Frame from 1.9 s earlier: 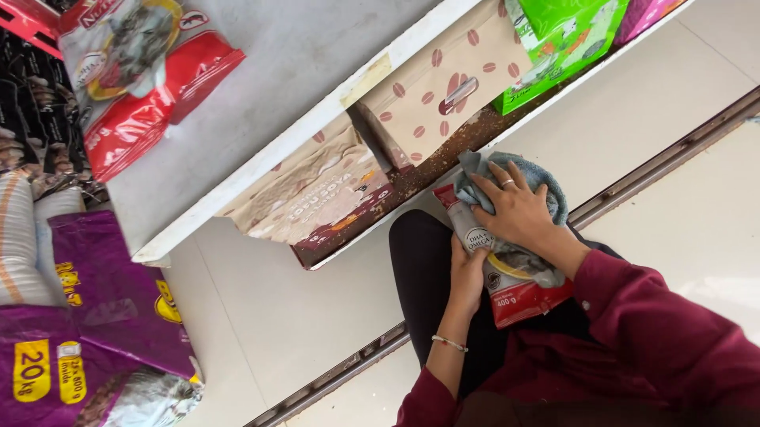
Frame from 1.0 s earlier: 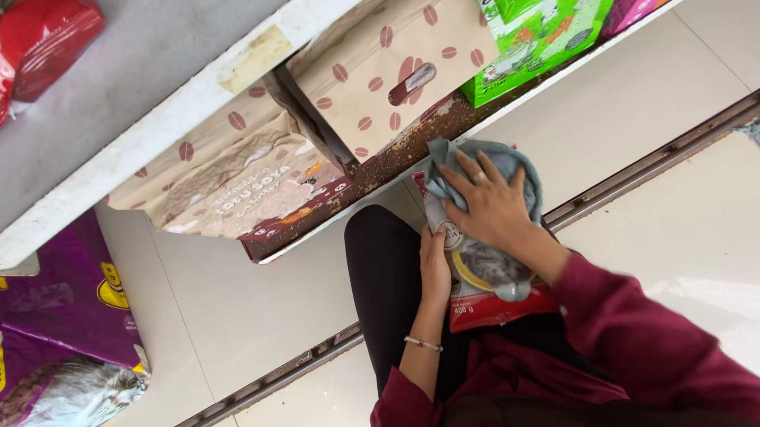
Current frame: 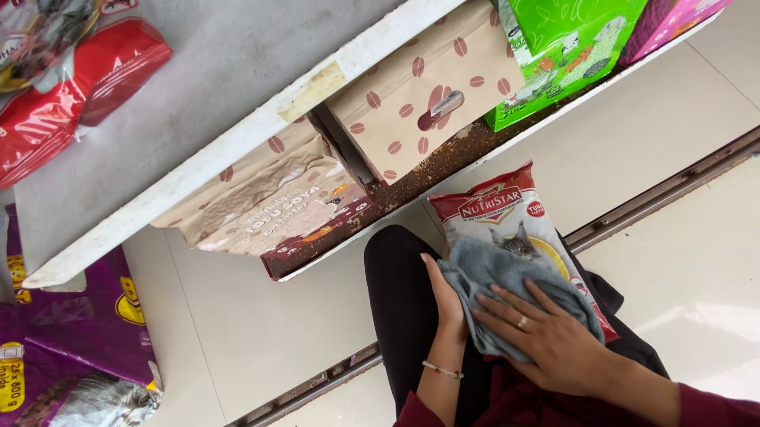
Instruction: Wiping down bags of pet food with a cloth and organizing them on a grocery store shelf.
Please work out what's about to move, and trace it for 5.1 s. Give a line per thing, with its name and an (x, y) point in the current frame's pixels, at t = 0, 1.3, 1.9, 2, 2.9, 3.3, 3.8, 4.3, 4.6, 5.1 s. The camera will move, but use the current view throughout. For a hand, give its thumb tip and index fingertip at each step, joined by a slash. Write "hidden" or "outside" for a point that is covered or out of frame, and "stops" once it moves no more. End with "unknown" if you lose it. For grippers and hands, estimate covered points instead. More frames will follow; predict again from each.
blue-grey cleaning cloth: (513, 297) (489, 234) (600, 295) (617, 303) (526, 222) (555, 289) (540, 263) (528, 214) (552, 293) (514, 218)
red and silver NutriStar cat food bag: (517, 255) (517, 269) (529, 269) (545, 283) (527, 290) (531, 276) (532, 283) (529, 288) (535, 279) (532, 279)
left hand: (423, 257)/(465, 244) (436, 248)/(444, 241) (615, 338)/(578, 246) (577, 312)/(560, 259) (500, 280)/(469, 248) (498, 290)/(476, 246) (504, 313)/(473, 245) (507, 316)/(480, 246) (505, 314)/(476, 244) (493, 302)/(481, 247)
right hand: (503, 350)/(475, 303) (459, 257)/(450, 224) (577, 300)/(580, 245) (596, 302)/(597, 258) (507, 246)/(505, 197) (523, 332)/(510, 287) (514, 307)/(502, 261) (485, 226)/(487, 198) (524, 341)/(509, 293) (473, 246)/(469, 207)

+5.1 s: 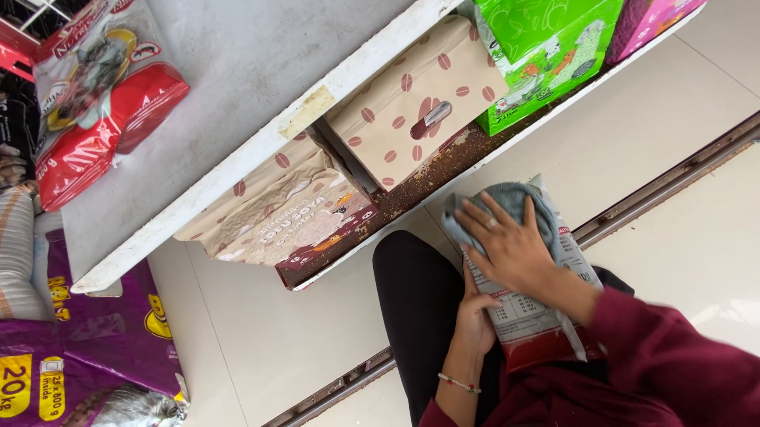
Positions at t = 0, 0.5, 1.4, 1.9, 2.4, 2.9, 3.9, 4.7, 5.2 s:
blue-grey cleaning cloth: (505, 219) (506, 233) (497, 218) (524, 252) (509, 291) (498, 223) (504, 240) (490, 244) (536, 230)
left hand: (492, 303)/(477, 251) (438, 281)/(473, 258) (445, 278)/(473, 256) (447, 275)/(480, 257) (440, 275)/(463, 261) (436, 279)/(464, 254) (479, 278)/(480, 253) (475, 272)/(464, 253) (481, 273)/(476, 251)
right hand: (467, 249)/(462, 212) (480, 272)/(465, 238) (457, 239)/(453, 218) (495, 284)/(485, 241) (496, 334)/(473, 295) (467, 245)/(461, 217) (481, 286)/(466, 249) (464, 278)/(450, 248) (492, 245)/(486, 206)

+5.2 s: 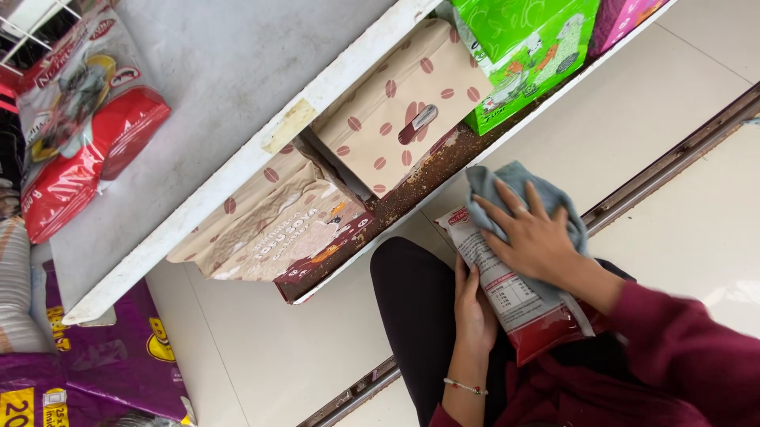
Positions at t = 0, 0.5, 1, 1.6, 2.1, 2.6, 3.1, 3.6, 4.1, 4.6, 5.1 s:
blue-grey cleaning cloth: (526, 219) (531, 231) (553, 270) (552, 254) (551, 241) stops
red and silver NutriStar cat food bag: (522, 273) (518, 286) (474, 302) (537, 253) (515, 255) (487, 169) outside outside outside outside outside
left hand: (474, 266)/(469, 245) (474, 274)/(464, 254) (472, 291)/(436, 257) (521, 301)/(504, 254) (502, 315)/(481, 270) (468, 269)/(439, 231) outside outside outside outside outside
right hand: (483, 237)/(476, 199) (527, 254)/(511, 225) (529, 277)/(512, 245) (575, 235)/(545, 243) (553, 241)/(533, 221) (557, 148)/(517, 109) outside outside outside outside unknown

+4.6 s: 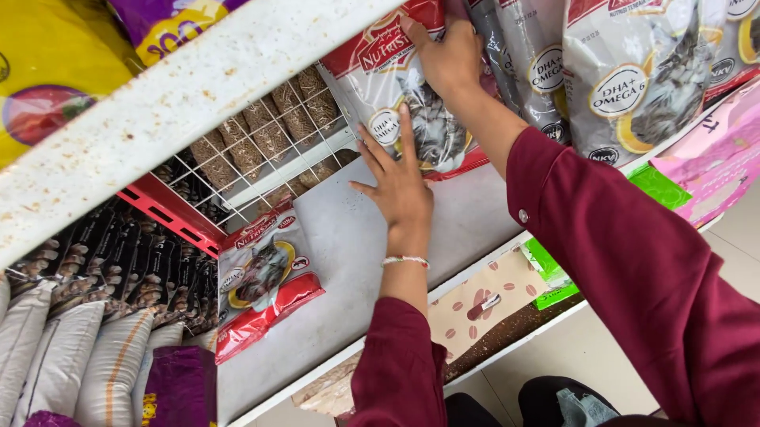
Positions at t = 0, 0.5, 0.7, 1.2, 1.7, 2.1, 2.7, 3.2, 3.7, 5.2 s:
blue-grey cleaning cloth: (582, 409) (582, 409) (582, 409) (582, 409) (582, 409) (582, 409) (582, 409) (582, 409) (582, 409) outside
red and silver NutriStar cat food bag: (410, 93) (413, 98) (409, 96) (408, 95) (413, 105) (418, 91) (458, 119) (458, 119) hidden hidden
red and silver NutriStar cat food bag: (264, 279) (264, 279) (264, 279) (264, 279) (264, 279) (264, 279) (281, 258) (264, 281) (379, 334) (567, 414)
left hand: (421, 184)/(405, 108) (464, 169)/(485, 134) (464, 166)/(466, 147) (453, 169)/(463, 149) (450, 175)/(469, 147) (453, 181)/(466, 148) (257, 252)/(234, 251) (221, 275)/(243, 278) (344, 341)/(351, 311) outside/(517, 380)

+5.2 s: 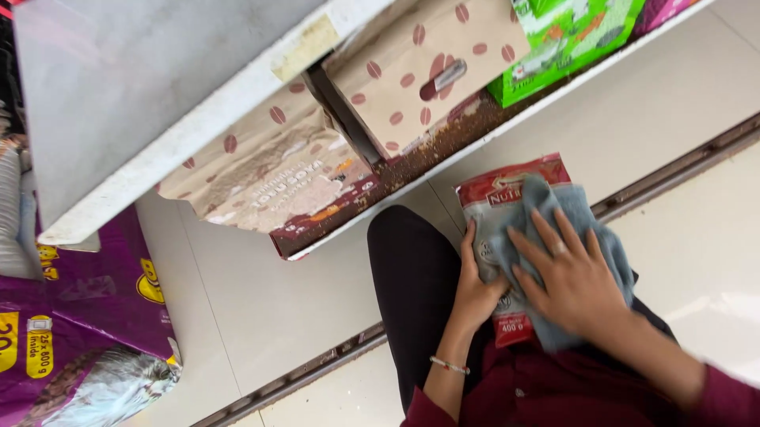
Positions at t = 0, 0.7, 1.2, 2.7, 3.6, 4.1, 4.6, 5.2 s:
blue-grey cleaning cloth: (560, 259) (567, 259) (558, 220) (532, 223) (548, 283) (538, 198) (556, 243) (567, 258)
red and silver NutriStar cat food bag: (528, 249) (533, 268) (545, 278) (547, 262) (546, 255) (540, 259) stops
left hand: (513, 277)/(476, 223) (488, 245)/(480, 227) (487, 252)/(486, 234) (444, 250)/(485, 234) (442, 253)/(490, 236) (501, 264)/(488, 240) (507, 277)/(491, 241) (509, 278)/(495, 241)
right hand: (516, 273)/(513, 228) (528, 297)/(539, 248) (521, 220)/(529, 186) (483, 233)/(485, 197) (500, 325)/(495, 276) (507, 192)/(514, 162) (520, 252)/(527, 212) (541, 284)/(551, 236)

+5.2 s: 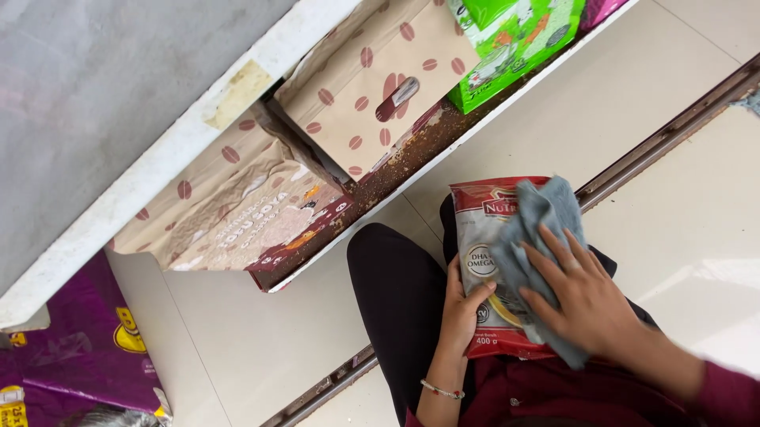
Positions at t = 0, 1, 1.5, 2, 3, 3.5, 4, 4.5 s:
blue-grey cleaning cloth: (543, 261) (480, 206) (517, 289) (493, 276) (509, 210) (520, 270) (493, 258) (473, 217)
red and silver NutriStar cat food bag: (520, 268) (523, 271) (518, 265) (519, 262) (514, 262) (511, 258) (511, 255) (500, 259)
left hand: (491, 288)/(473, 252) (449, 275)/(462, 248) (433, 274)/(462, 254) (424, 278)/(468, 261) (483, 282)/(452, 253) (450, 273)/(477, 262) (428, 273)/(466, 262) (409, 282)/(462, 257)
right hand: (523, 290)/(525, 241) (461, 216)/(455, 184) (497, 321)/(491, 277) (476, 322)/(471, 274) (485, 213)/(487, 182) (488, 310)/(484, 259) (457, 282)/(453, 235) (434, 226)/(438, 180)

